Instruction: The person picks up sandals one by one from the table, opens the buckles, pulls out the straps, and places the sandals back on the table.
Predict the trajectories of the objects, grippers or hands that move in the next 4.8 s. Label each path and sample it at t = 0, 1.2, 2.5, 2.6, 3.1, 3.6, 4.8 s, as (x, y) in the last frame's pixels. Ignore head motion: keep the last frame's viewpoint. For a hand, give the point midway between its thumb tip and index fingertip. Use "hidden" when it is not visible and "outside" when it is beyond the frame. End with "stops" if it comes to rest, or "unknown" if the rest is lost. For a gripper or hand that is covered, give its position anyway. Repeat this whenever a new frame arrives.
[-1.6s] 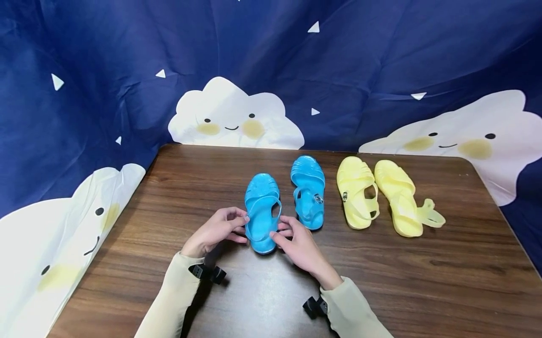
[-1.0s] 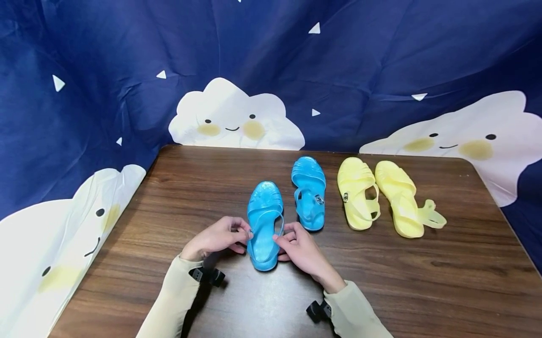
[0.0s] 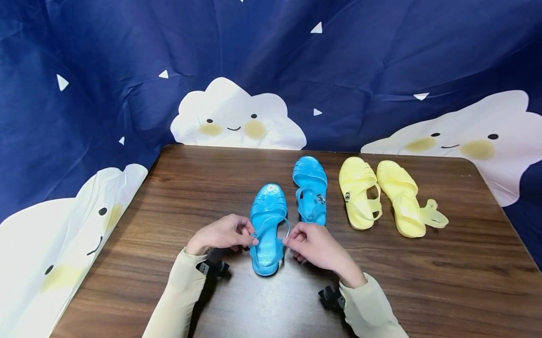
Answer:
right hand: (292, 242) (262, 240) (268, 242) (268, 242) (265, 241) (267, 242) (266, 236)

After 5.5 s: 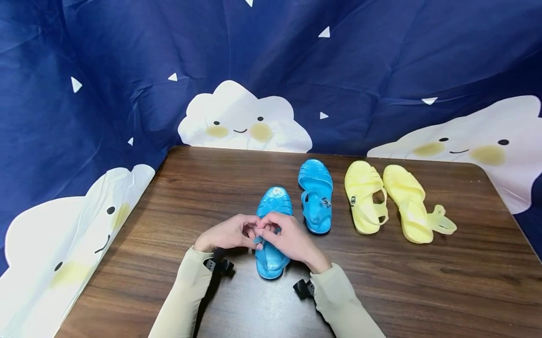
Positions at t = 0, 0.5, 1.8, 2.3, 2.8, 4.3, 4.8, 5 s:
right hand: (264, 231) (266, 229) (269, 233) (270, 231) (272, 228) (271, 230) (275, 225) (275, 224)

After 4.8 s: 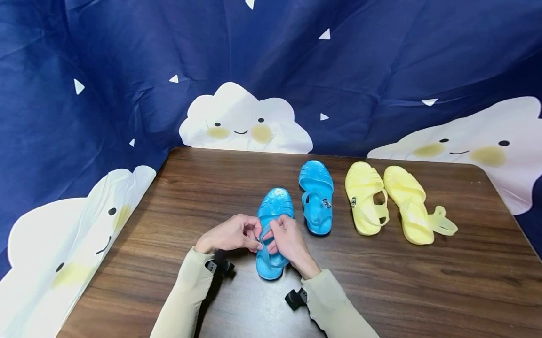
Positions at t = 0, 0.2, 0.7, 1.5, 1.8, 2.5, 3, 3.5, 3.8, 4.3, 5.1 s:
right hand: (276, 226) (276, 225) (275, 225) (276, 225) (275, 225) (288, 216) (280, 220) (273, 238) (272, 243) (271, 243) (284, 224)

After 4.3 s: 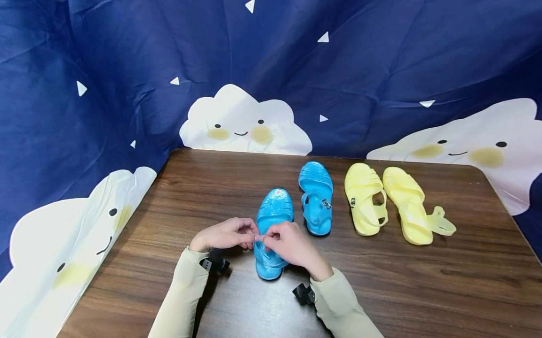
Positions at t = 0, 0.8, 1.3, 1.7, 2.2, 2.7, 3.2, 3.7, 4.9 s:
blue plastic sandal: (273, 233) (273, 233) (273, 233) (273, 233) (272, 233) (271, 233) (271, 224) (272, 210) (270, 194)
left hand: (264, 239) (263, 238) (265, 234) (268, 237) (268, 236) (268, 235) (268, 227) (268, 216) (268, 197)
right hand: (271, 243) (284, 225) (291, 230) (285, 240) (281, 241) (280, 242) (280, 234) (282, 222) (283, 206)

